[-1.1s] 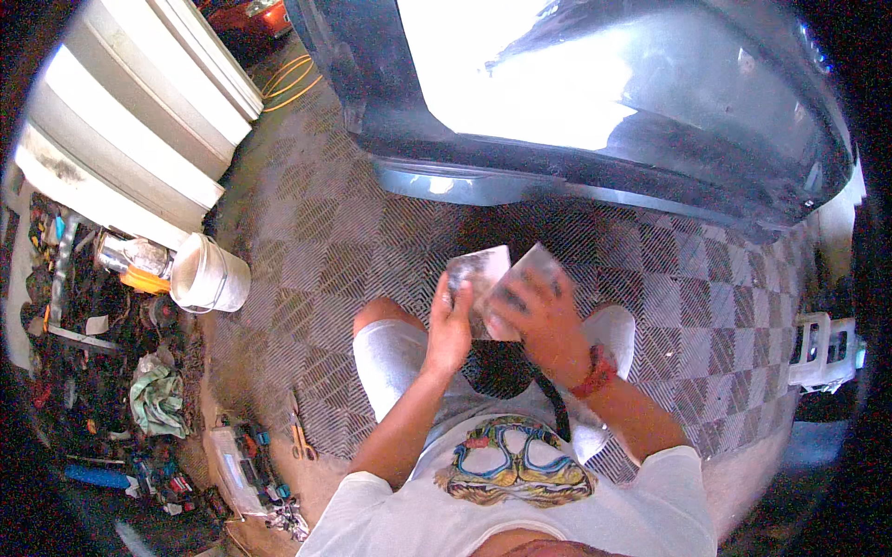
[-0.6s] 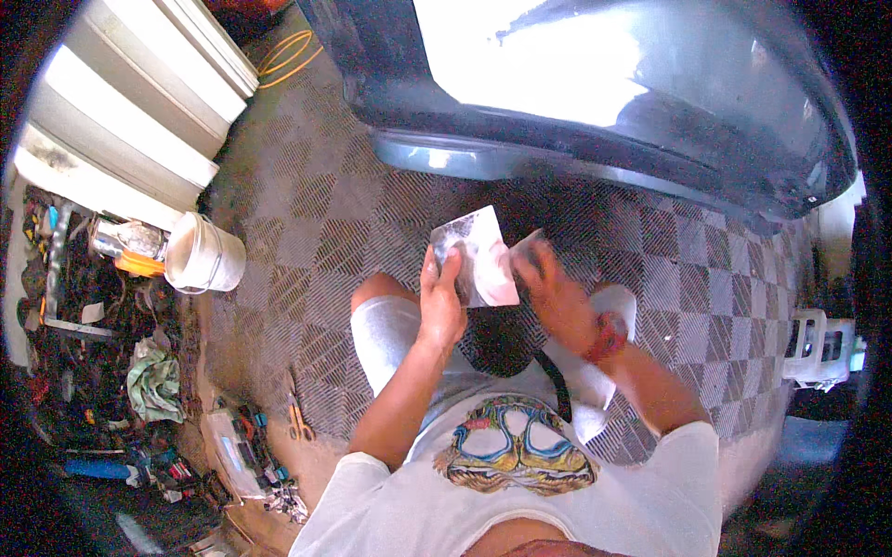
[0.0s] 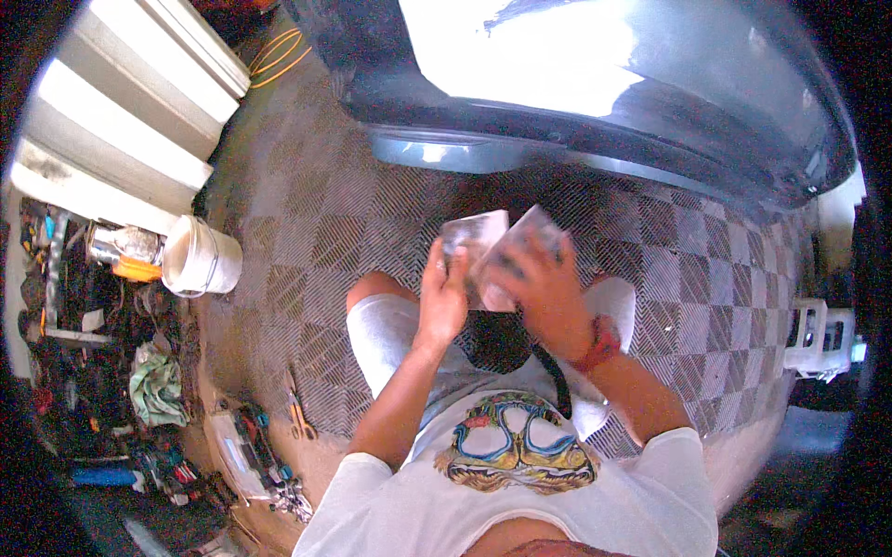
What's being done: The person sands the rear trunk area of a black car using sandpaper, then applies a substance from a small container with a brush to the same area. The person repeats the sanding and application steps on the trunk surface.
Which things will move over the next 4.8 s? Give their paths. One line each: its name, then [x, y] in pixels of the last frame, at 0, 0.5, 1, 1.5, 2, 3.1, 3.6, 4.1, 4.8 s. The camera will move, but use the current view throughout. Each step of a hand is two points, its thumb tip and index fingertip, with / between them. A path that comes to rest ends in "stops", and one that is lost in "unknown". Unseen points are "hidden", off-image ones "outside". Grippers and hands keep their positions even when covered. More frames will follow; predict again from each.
metal putty spreader with pink filler: [477, 256] [467, 254] [449, 238] [432, 248] [456, 251] [457, 246] [450, 245] [465, 262] [451, 245]
dark metal putty spreader: [520, 251] [519, 255] [509, 310] [521, 277] [528, 238] [500, 274] [521, 271] [542, 297] [501, 297]
left hand: [460, 252]/[447, 235] [446, 249]/[448, 233] [419, 239]/[407, 227] [412, 246]/[404, 232] [432, 245]/[428, 235] [438, 247]/[439, 233] [428, 243]/[422, 231] [451, 254]/[463, 239] [436, 245]/[439, 232]
right hand: [522, 286]/[495, 269] [535, 295]/[506, 259] [524, 304]/[513, 261] [520, 314]/[488, 306] [536, 273]/[504, 250] [519, 307]/[490, 288] [524, 290]/[518, 257] [554, 280]/[552, 255] [512, 329]/[478, 321]

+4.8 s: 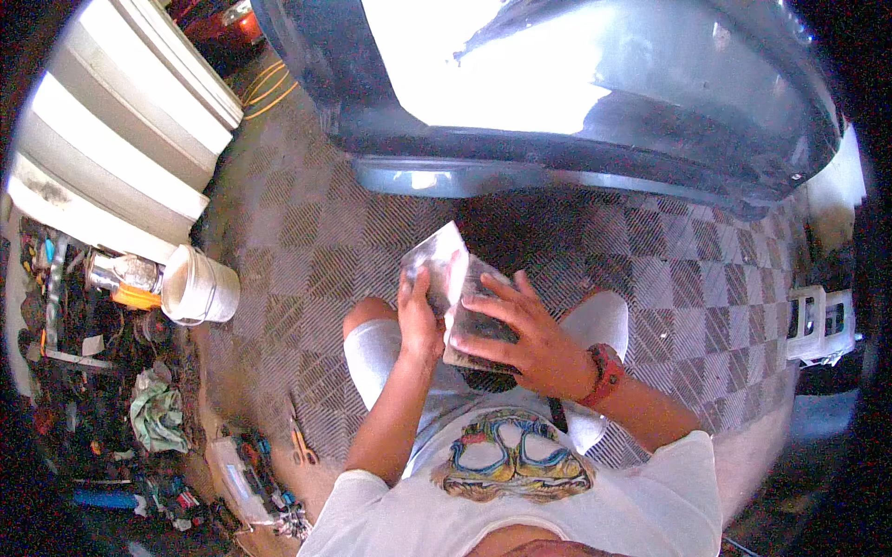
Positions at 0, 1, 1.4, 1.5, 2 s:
metal putty spreader with pink filler: [438, 269] [478, 295] [442, 267] [460, 273] [468, 286]
dark metal putty spreader: [484, 315] [525, 257] [489, 310] [503, 278] [536, 251]
left hand: [422, 269]/[425, 257] [455, 271]/[459, 260] [426, 267]/[427, 254] [438, 268]/[438, 253] [446, 271]/[448, 257]
right hand: [497, 345]/[462, 338] [524, 288]/[498, 269] [502, 339]/[469, 320] [518, 313]/[489, 289] [531, 287]/[506, 263]

